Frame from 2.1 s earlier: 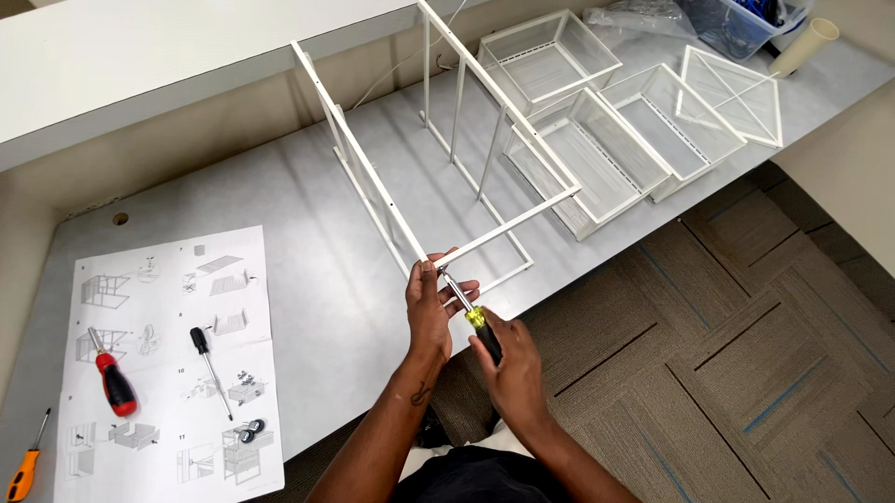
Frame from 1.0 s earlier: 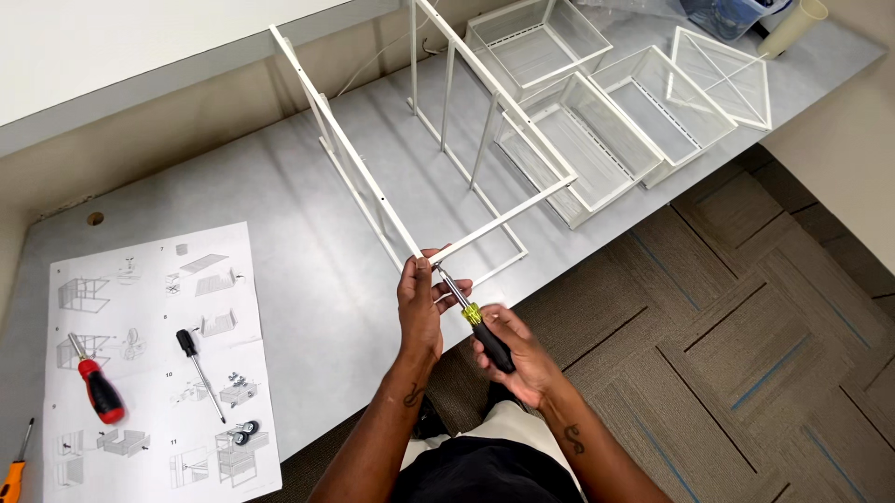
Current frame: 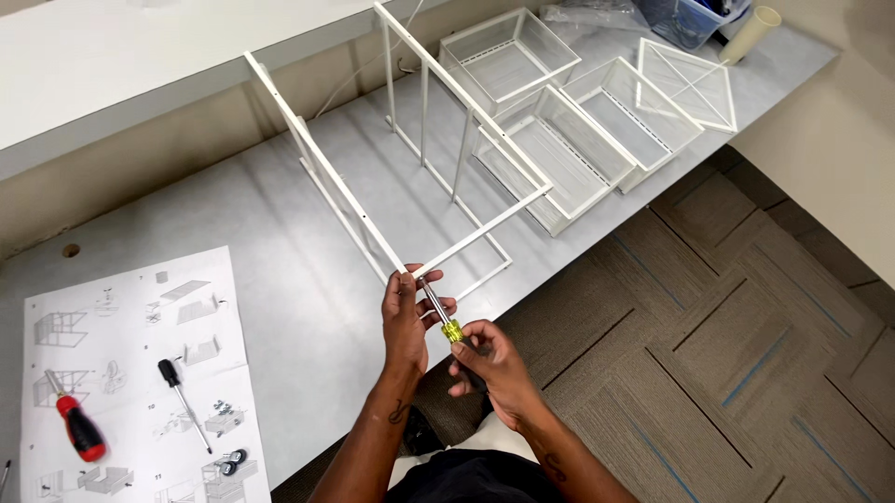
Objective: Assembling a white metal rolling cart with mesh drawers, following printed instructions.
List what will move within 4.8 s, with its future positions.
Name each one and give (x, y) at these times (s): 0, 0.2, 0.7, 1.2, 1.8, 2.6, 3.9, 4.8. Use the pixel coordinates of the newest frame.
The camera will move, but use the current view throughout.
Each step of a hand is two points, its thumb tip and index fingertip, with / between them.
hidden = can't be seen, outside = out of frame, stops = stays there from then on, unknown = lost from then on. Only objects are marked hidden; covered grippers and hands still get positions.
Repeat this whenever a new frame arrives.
yellow and black screwdriver: (453, 333) (455, 329) (455, 328) (455, 327) (453, 328) (457, 334) (462, 333) (472, 343)
small metal screw: (421, 279) hidden hidden hidden hidden (423, 280) (425, 283) (431, 299)
left hand: (405, 274)/(420, 271) (406, 274)/(421, 271) (406, 272)/(421, 271) (407, 273)/(421, 271) (415, 279)/(421, 272) (429, 282)/(434, 281) (423, 280)/(426, 283) (422, 291)/(429, 294)
right hand: (457, 343)/(457, 342) (468, 328)/(461, 332) (451, 341)/(454, 332) (450, 340)/(454, 335) (454, 334)/(452, 337) (474, 353)/(460, 366) (474, 348)/(471, 340) (488, 360)/(480, 348)

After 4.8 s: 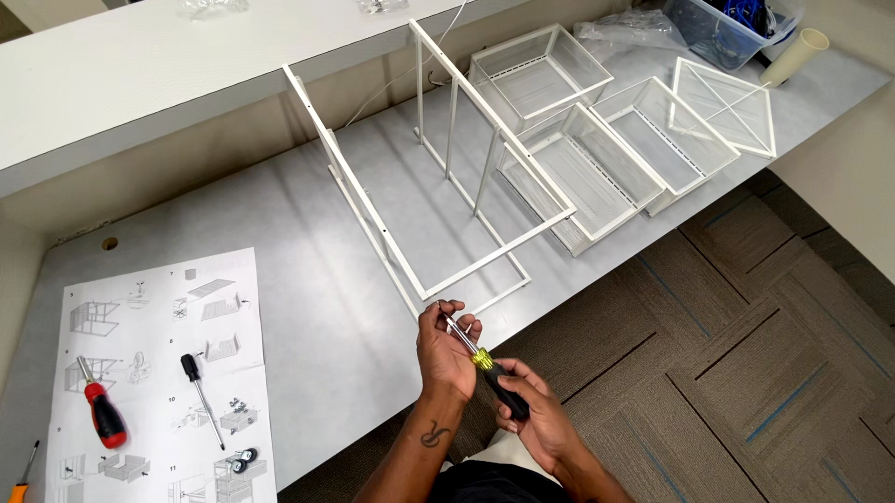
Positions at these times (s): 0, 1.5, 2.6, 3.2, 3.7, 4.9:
yellow and black screwdriver: (484, 362) (466, 396) (574, 338) (602, 277) (603, 268) (595, 271)
left hand: (437, 305)/(444, 309) (237, 414)/(252, 418) (555, 286)/(566, 290) (584, 230)/(567, 222) (583, 224)/(566, 221) (555, 214)/(565, 212)
right hand: (499, 381)/(491, 367) (483, 404)/(479, 397) (591, 346)/(577, 349) (615, 284)/(601, 285) (615, 278)/(610, 285) (611, 276)/(585, 291)

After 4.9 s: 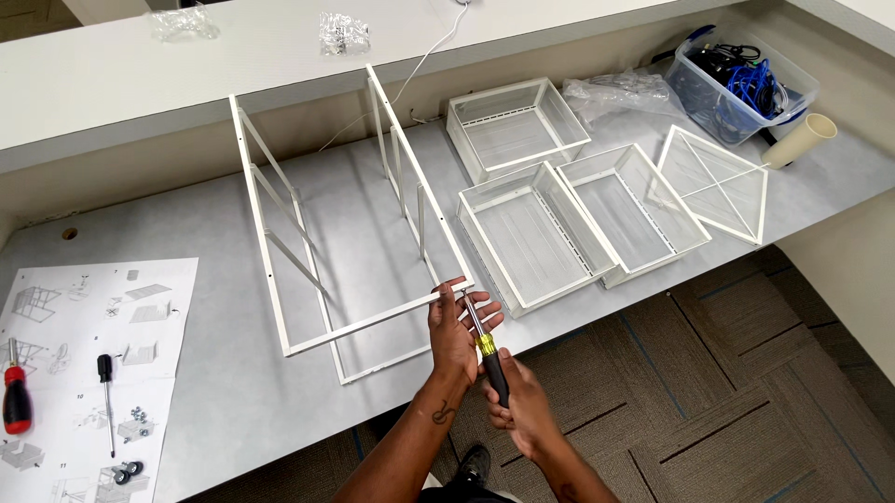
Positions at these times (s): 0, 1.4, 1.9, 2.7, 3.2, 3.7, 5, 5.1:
left hand: (443, 283)/(463, 281) (473, 300)/(471, 298) (475, 295)/(471, 297) (483, 301)/(484, 291) (492, 311)/(490, 303) (497, 320)/(499, 323) (500, 331)/(501, 320) (498, 328)/(502, 318)
right hand: (500, 355)/(478, 365) (483, 368)/(485, 367) (488, 370)/(490, 365) (503, 361)/(487, 369) (499, 374)/(494, 387) (514, 367)/(484, 391) (523, 361)/(495, 371) (526, 360)/(494, 373)

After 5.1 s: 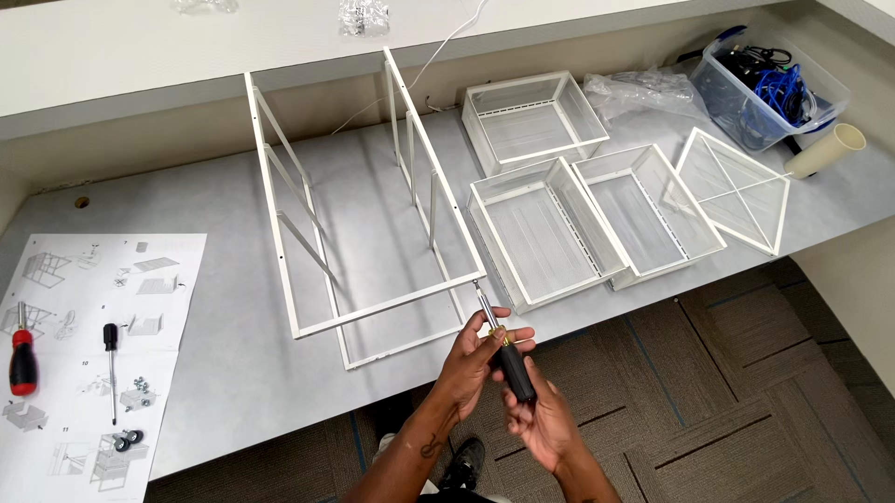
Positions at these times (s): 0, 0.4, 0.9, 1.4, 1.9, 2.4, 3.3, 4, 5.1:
yellow and black screwdriver: (503, 344) (501, 342) (489, 347) (497, 349) (484, 352) (486, 345) (490, 346) (490, 344) (461, 407)
left hand: (504, 327)/(509, 317) (511, 331)/(509, 317) (502, 330)/(499, 313) (494, 328)/(498, 317) (490, 325)/(495, 305) (474, 283)/(475, 283) (464, 286)/(471, 291) (467, 283)/(468, 286) (431, 357)/(438, 363)
right hand: (531, 361)/(497, 372) (515, 369)/(520, 364) (492, 378)/(496, 372) (513, 365)/(488, 371) (504, 363)/(477, 374) (500, 366)/(489, 360) (501, 363)/(491, 359) (504, 359)/(491, 354) (472, 415)/(464, 413)

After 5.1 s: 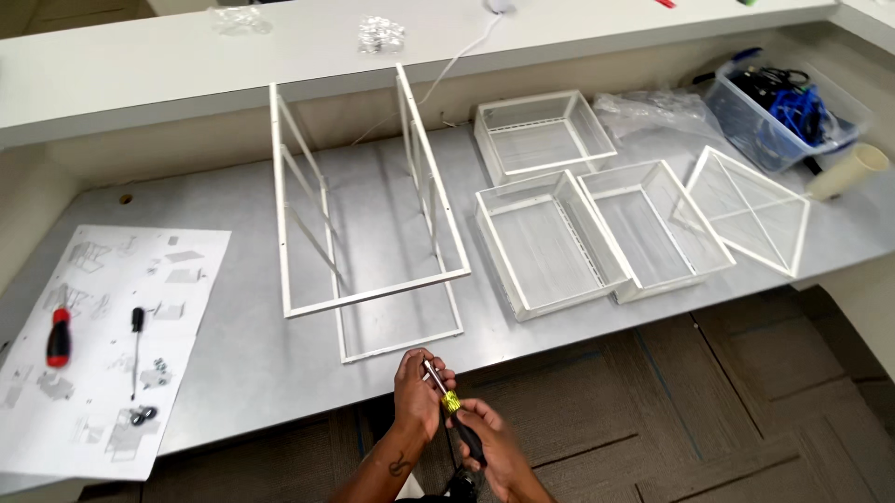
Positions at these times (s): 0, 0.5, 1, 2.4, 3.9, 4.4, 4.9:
yellow and black screwdriver: (452, 402) (415, 396) (336, 378) (315, 385) (513, 258) (493, 245) (497, 248)
left hand: (426, 352)/(432, 358) (377, 356)/(385, 361) (253, 358)/(261, 358) (216, 355)/(217, 359) (296, 265)/(308, 260) (292, 259)/(311, 258) (300, 259)/(313, 270)
right hand: (461, 411)/(455, 409) (420, 403)/(417, 402) (341, 384)/(340, 383) (320, 389)/(322, 391) (492, 267)/(499, 270) (473, 254)/(482, 254) (481, 257)/(488, 256)

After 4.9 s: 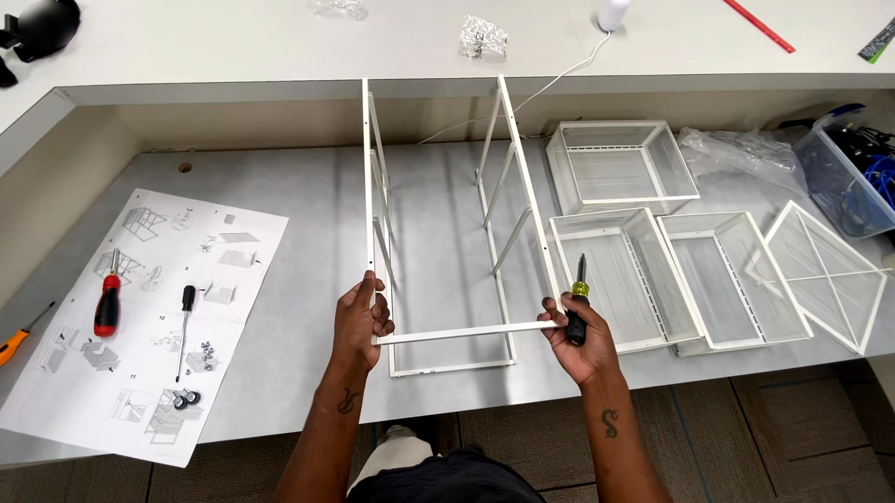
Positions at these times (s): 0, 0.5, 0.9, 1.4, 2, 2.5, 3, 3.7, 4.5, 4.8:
yellow and black screwdriver: (579, 295) (580, 295) (592, 294) (515, 321) (535, 324) (590, 306) (582, 286) (574, 286) (595, 291) (601, 298)
white metal crossbar: (468, 331) (468, 331) (468, 331) (458, 342) (463, 335) (484, 332) (456, 337) (463, 347) (466, 405) (479, 384)
left hand: (372, 276)/(384, 289) (370, 275)/(381, 290) (389, 302)/(380, 281) (388, 354)/(382, 347) (404, 353)/(379, 344) (453, 351)/(448, 332) (555, 336)/(556, 320) (567, 343)/(558, 333) (564, 406)/(550, 391) (493, 394)/(505, 397)
right hand: (560, 301)/(567, 301) (558, 304)/(564, 298) (558, 307)/(568, 310) (509, 334)/(521, 330) (522, 339)/(533, 330) (560, 306)/(563, 309) (547, 287)/(560, 293) (552, 288)/(556, 291) (570, 294)/(581, 297) (582, 297)/(584, 300)

